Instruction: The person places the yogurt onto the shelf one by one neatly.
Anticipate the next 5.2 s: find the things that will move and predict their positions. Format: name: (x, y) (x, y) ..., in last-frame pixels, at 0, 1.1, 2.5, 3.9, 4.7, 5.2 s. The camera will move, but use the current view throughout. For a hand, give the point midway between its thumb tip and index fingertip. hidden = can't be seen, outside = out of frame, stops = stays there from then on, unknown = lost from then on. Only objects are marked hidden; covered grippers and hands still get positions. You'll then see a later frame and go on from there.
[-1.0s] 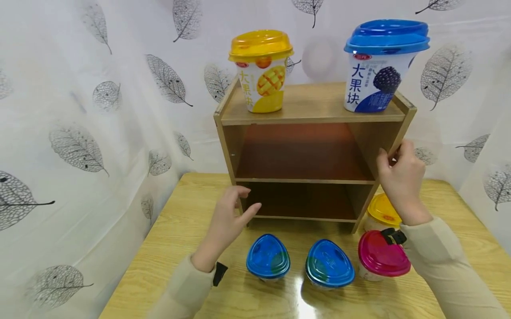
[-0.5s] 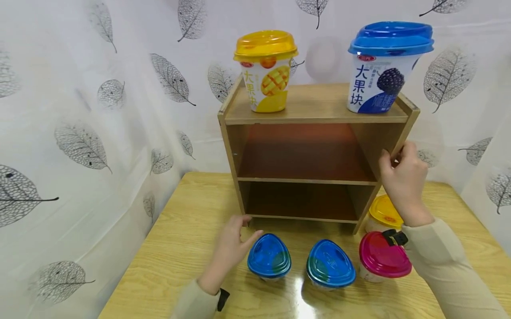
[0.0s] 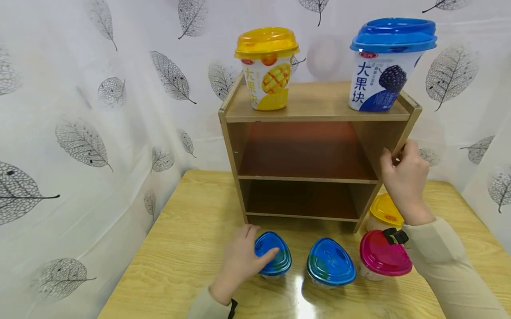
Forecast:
blue-lidded blackberry yogurt cup: (271, 255) (262, 251) (264, 250) (258, 247) (255, 246) (253, 247)
left hand: (269, 240) (264, 248) (268, 246) (258, 241) (254, 243) (244, 246)

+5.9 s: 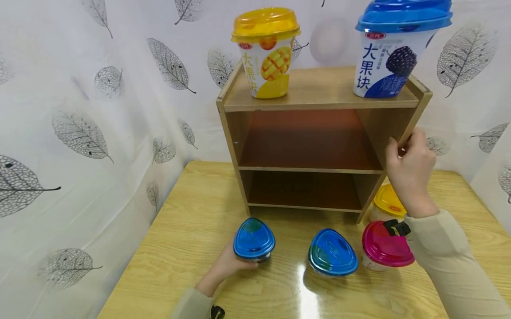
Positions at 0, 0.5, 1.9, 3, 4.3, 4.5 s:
blue-lidded blackberry yogurt cup: (255, 240) (255, 240) (314, 148) (357, 141) stops
left hand: (253, 244) (253, 243) (308, 152) (351, 140) (249, 139) (227, 134)

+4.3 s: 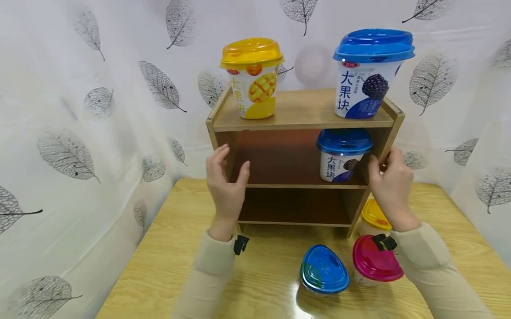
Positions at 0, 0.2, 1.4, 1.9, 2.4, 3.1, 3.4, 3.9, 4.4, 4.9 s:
blue-lidded blackberry yogurt cup: (324, 270) (324, 270) (324, 270) (324, 270) (318, 265) (315, 261) (314, 260) (312, 259) (312, 256) (311, 254)
left hand: (239, 155) (218, 150) (226, 152) stops
right hand: (379, 153) (380, 153) (381, 162) (341, 216) (314, 256) (308, 259) (312, 253) (311, 254) (315, 247) (309, 248)

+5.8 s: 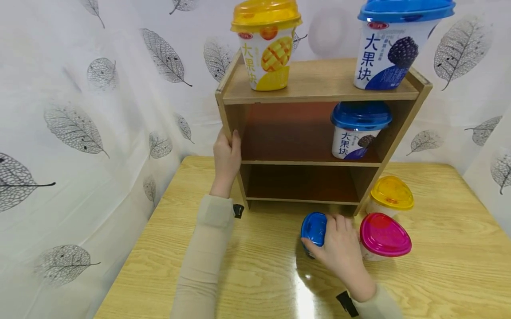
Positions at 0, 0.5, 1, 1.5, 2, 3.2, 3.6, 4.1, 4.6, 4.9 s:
blue-lidded blackberry yogurt cup: (318, 233) (314, 237) (314, 237) (310, 237) (309, 237) (309, 239) (307, 239) (303, 237) (297, 208) (296, 176)
right hand: (315, 229) (312, 233) (317, 233) (316, 232) (322, 234) (314, 244) (310, 244) (304, 240) (298, 213) (296, 184)

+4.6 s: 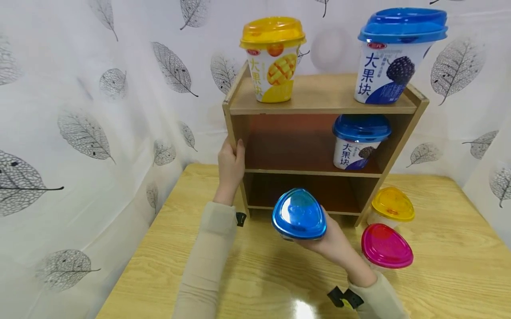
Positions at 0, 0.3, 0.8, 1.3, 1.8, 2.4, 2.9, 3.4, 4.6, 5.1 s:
blue-lidded blackberry yogurt cup: (299, 215) (298, 184) (284, 155) (276, 146) (275, 141) stops
pink-lidded yogurt cup: (386, 247) (386, 247) (386, 247) (386, 247) (386, 247) (386, 247) (386, 247) (386, 247) (376, 245) (373, 247)
right hand: (300, 221) (299, 191) (289, 159) (283, 148) (280, 141) (298, 155) (324, 189) (362, 210) (381, 241) (378, 234)

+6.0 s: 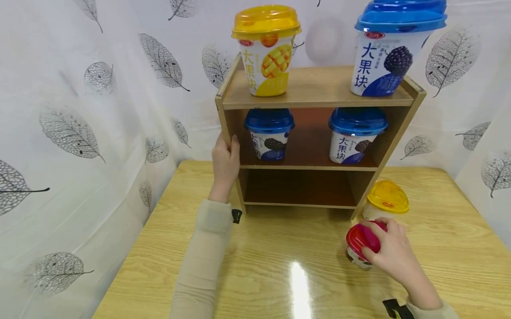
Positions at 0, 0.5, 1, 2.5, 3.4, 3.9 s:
right hand: (362, 236) (363, 228) (360, 230) (364, 231) (374, 235) (379, 241)

